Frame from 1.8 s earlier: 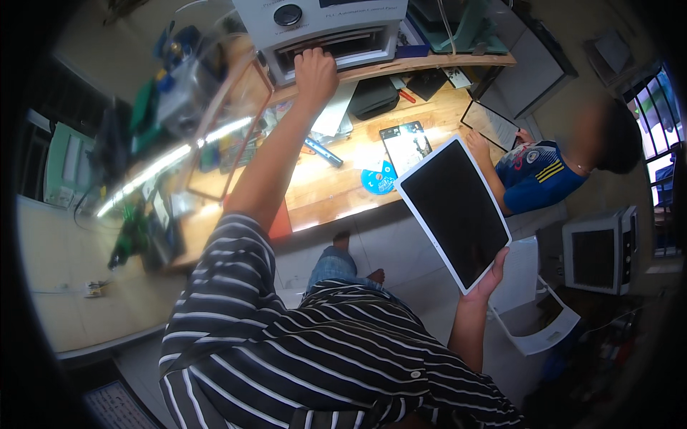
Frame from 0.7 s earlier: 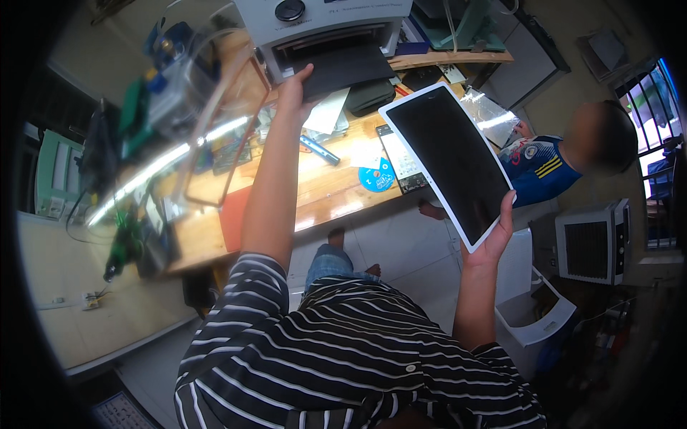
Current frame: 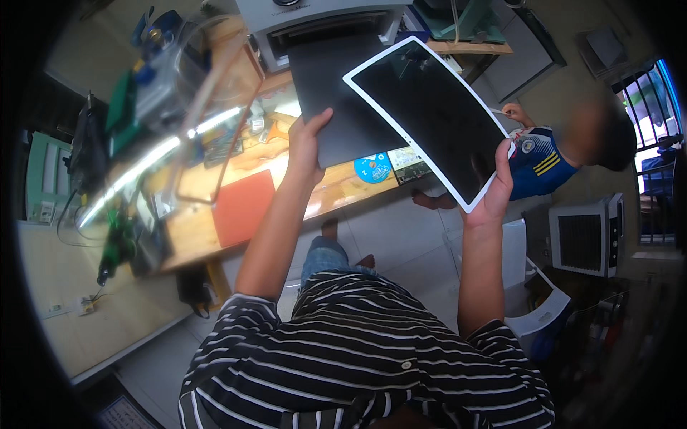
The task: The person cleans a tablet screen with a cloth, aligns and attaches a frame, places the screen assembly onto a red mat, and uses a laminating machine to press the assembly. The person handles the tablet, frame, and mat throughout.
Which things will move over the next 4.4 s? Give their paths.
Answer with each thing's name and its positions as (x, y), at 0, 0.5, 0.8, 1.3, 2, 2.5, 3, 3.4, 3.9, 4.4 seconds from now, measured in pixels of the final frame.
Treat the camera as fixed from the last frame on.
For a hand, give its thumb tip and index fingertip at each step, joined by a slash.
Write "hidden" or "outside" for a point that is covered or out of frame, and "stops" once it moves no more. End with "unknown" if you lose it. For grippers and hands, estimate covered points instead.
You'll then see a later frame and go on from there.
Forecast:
white-bordered tablet screen: (434, 116) (409, 130) (411, 135) (411, 142) (329, 197) (286, 203) (256, 190) (242, 209) (231, 196) (251, 214)
black padded board: (338, 102) (362, 140) (372, 147) (375, 157) (311, 206) (278, 205) (252, 212) stops
left hand: (328, 112)/(331, 108) (376, 166)/(371, 148) (383, 175)/(385, 154) (377, 175)/(385, 163) (297, 226)/(304, 210) (251, 220)/(258, 212) (219, 220)/(226, 211) (179, 207)/(208, 201) (167, 186)/(202, 185) (221, 202)/(223, 195)
right hand: (507, 142)/(475, 123) (469, 153)/(442, 135) (462, 154)/(439, 140) (458, 173)/(455, 154) (397, 208)/(372, 207) (320, 182)/(301, 194) (276, 173)/(268, 180) (251, 181)/(253, 186) (243, 158)/(252, 176) (264, 191)/(275, 198)

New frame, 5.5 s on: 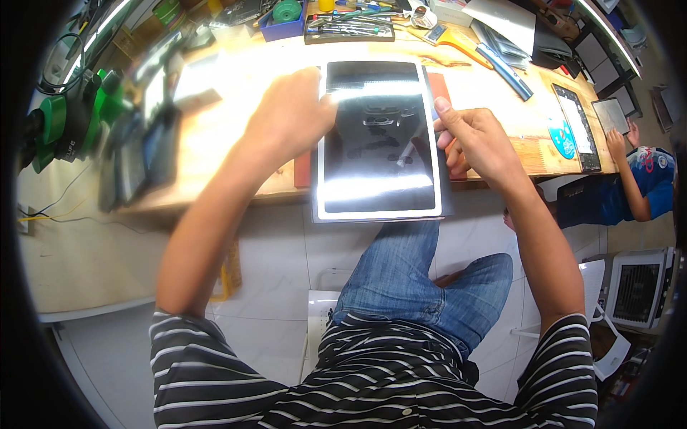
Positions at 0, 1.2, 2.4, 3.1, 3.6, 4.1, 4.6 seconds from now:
white-bordered tablet screen: (377, 139) (372, 147) (378, 147) (379, 147) (377, 148) (390, 151) (423, 162)
black padded board: (380, 144) (377, 148) (381, 147) (381, 147) (379, 148) (390, 151) (420, 160)
left hand: (318, 99)/(312, 78) (371, 57)/(362, 63) (382, 39)/(368, 66) (380, 42)/(368, 62) (365, 40)/(362, 55) (369, 33)/(363, 54) (401, 34)/(387, 66)
right hand: (437, 103)/(441, 138) (390, 257)/(383, 244) (394, 227)/(384, 227) (400, 224)/(386, 228) (388, 226)/(382, 213) (402, 234)/(402, 204) (446, 244)/(438, 209)

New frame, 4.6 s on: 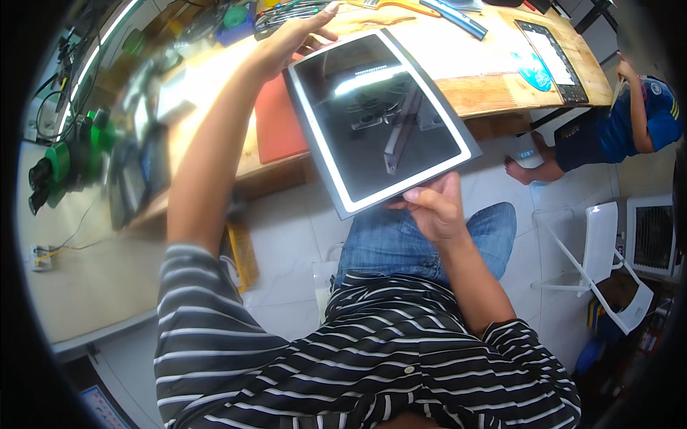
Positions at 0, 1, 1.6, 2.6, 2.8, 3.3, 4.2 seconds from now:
white-bordered tablet screen: (376, 118) (595, 24) outside hidden hidden hidden hidden
black padded board: (379, 118) (595, 25) outside hidden hidden hidden hidden
right hand: (411, 192)/(399, 160) (636, 144)/(621, 80) (619, 42)/(590, 8) outside outside unknown

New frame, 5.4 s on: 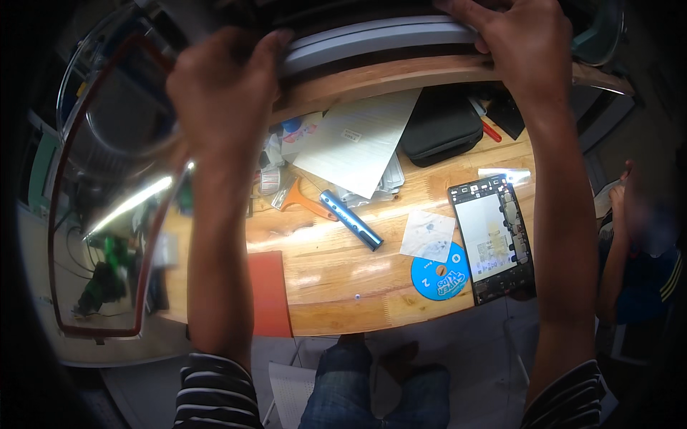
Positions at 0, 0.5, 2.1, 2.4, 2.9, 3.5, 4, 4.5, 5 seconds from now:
clear red-rimmed laminator door: (118, 188) (118, 188) (118, 188) (149, 193) (251, 226) (388, 70) (358, 50) (363, 54) (365, 54)
left hand: (284, 28)/(259, 45) (270, 24)/(260, 29) (178, 285)/(143, 234) (73, 321)/(62, 293) (446, 407)/outside (537, 234)/(553, 214) (510, 123)/(506, 52) (511, 133)/(504, 52) (509, 127)/(503, 51)
right hand: (448, 0)/(475, 11) outside/(479, 13) (424, 27)/(464, 54) (383, 31)/(420, 49) unknown

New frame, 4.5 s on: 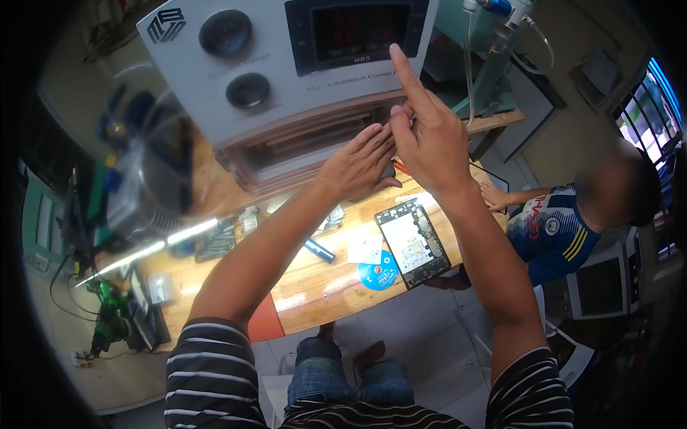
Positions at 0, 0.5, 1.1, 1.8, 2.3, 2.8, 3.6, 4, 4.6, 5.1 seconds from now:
clear red-rimmed laminator door: (313, 147) (314, 147) (321, 135) (320, 141) (320, 139) (318, 142) (321, 141) (317, 144) (318, 132) (314, 122)
left hand: (401, 183)/(398, 133) (400, 179)/(397, 132) (404, 176)/(408, 125) (403, 180)/(407, 127) (404, 181)/(405, 126) (403, 181)/(407, 128) (402, 182)/(403, 131) (409, 184)/(406, 132) (309, 291)/(294, 279) (312, 292)/(293, 282)
right hand: (400, 109)/(393, 51) (397, 109)/(396, 54) (403, 88)/(423, 63) (412, 72)/(424, 59) (416, 112)/(412, 103) (410, 131)/(409, 110) (406, 137)/(405, 121) (402, 137)/(400, 126) (397, 125)/(401, 122) (391, 114)/(396, 115)

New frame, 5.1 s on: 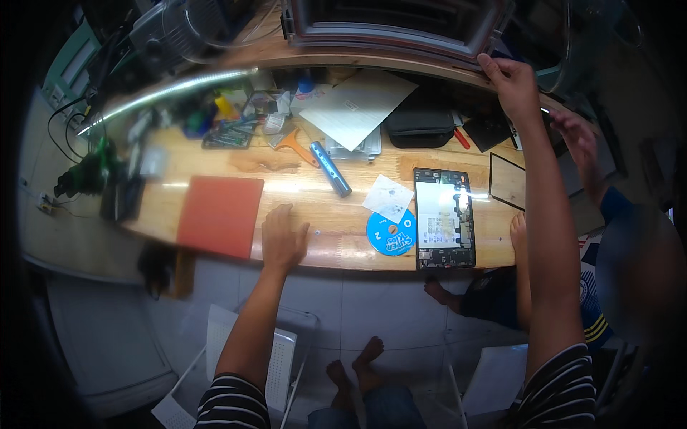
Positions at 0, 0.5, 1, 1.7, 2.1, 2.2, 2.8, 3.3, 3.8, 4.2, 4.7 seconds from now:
right hand: (477, 55)/(480, 66) (472, 59)/(493, 51) (517, 132)/(551, 116) (512, 208)/(522, 202) (498, 225)/(504, 216) stops

